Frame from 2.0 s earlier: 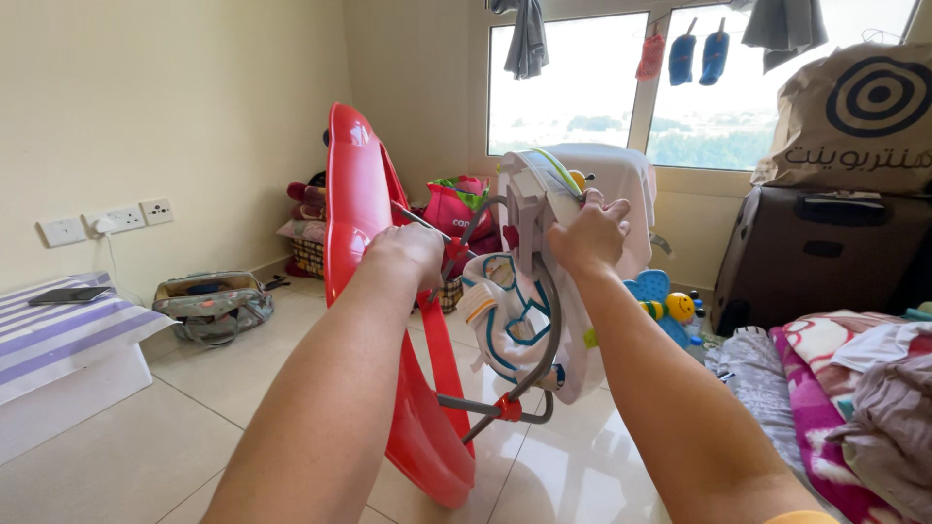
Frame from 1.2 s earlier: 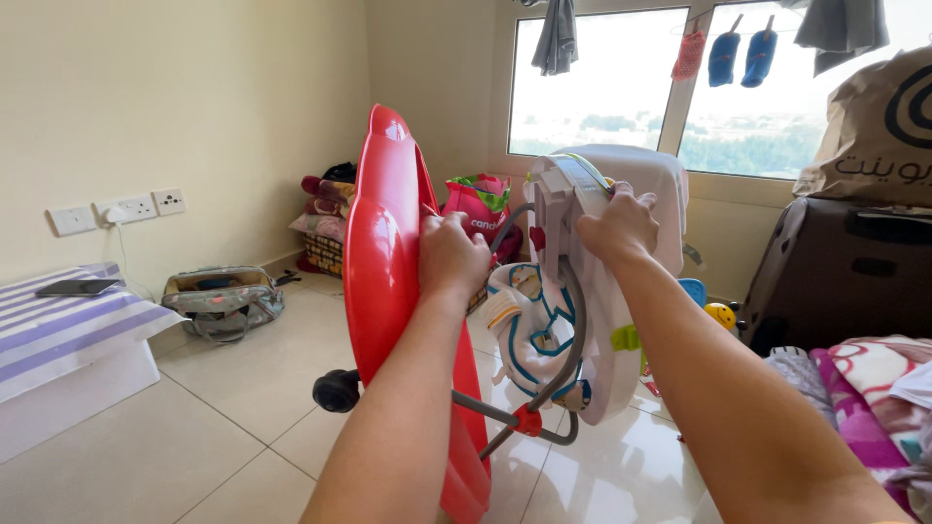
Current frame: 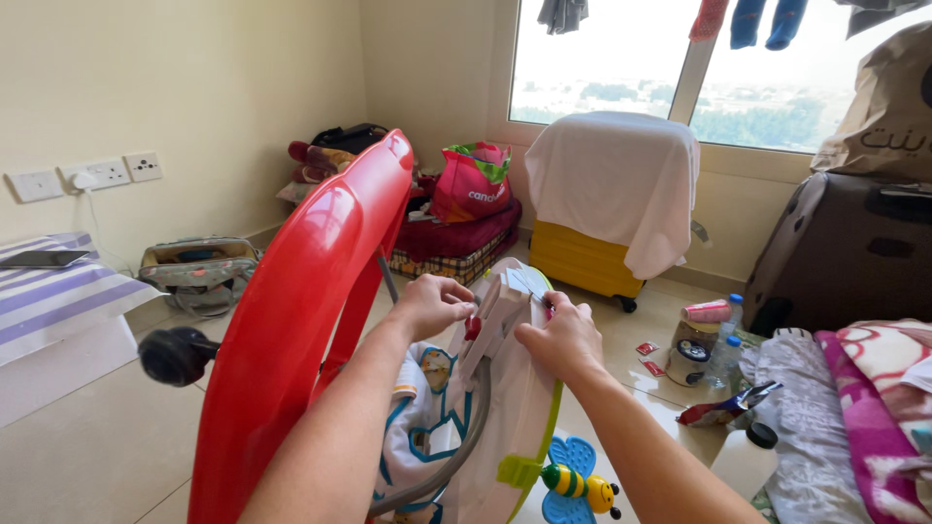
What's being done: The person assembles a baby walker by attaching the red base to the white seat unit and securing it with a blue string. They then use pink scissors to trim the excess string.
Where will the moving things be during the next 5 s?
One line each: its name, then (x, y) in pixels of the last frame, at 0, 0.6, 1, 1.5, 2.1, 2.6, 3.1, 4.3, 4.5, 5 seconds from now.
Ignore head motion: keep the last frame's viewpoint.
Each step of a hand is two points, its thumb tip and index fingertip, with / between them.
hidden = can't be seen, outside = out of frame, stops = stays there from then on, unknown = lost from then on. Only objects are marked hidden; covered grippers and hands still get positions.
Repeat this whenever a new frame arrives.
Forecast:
red and white baby walker: (400, 371) (385, 366) (386, 370) (381, 368) (385, 364) (391, 356) (390, 352) (376, 357) stops
pink scissors: (540, 300) (551, 306) (551, 301) (552, 306) (553, 308) (553, 304) (550, 298) (444, 376) (433, 393) (410, 421)
left hand: (476, 309)/(472, 295) (518, 288)/(526, 284) (521, 286)/(527, 277) (508, 314)/(510, 305) (426, 310)/(421, 306) (435, 422)/(434, 423) (410, 453)/(405, 446) (409, 406)/(385, 364) (408, 411)/(390, 356) (395, 391)/(399, 396)
right hand: (524, 331)/(552, 293) (515, 323)/(560, 293) (519, 325)/(564, 293) (518, 327)/(563, 294) (518, 327)/(562, 295) (520, 324)/(567, 293) (519, 311)/(567, 286) (445, 366)/(450, 330) (427, 382)/(433, 340) (416, 392)/(401, 356)

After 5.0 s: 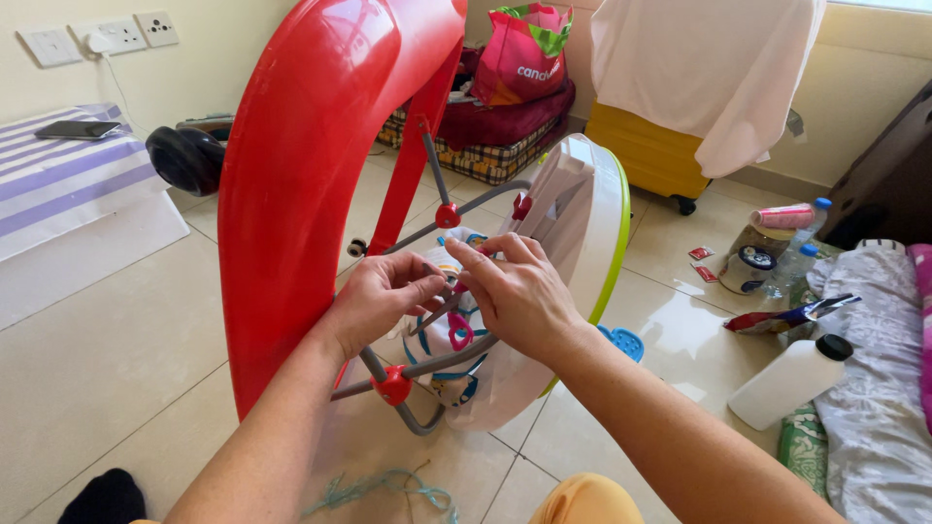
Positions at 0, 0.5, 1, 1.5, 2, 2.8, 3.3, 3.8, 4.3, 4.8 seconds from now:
red and white baby walker: (419, 240) (419, 240) (419, 240) (419, 240) (414, 250) (403, 247) (344, 243) (311, 267) (298, 271) (302, 285)
pink scissors: (454, 310) (448, 337) (420, 391) (392, 390) (383, 472) hidden hidden hidden hidden hidden
left hand: (440, 278)/(444, 284) (434, 293)/(432, 299) (424, 337)/(433, 335) (399, 358)/(394, 360) (403, 382)/(406, 377) (513, 220)/(501, 186) (480, 208)/(442, 145) (427, 170)/(361, 141) (424, 152)/(413, 131) (361, 133)/(361, 121)
right hand: (464, 280)/(450, 239) (451, 294)/(438, 269) (425, 323)/(409, 314) (413, 334)/(405, 315) (538, 279)/(597, 223) (553, 278)/(594, 203) (549, 218)/(558, 126) (486, 153)/(465, 46) (449, 155)/(433, 45) (445, 239)/(460, 130)

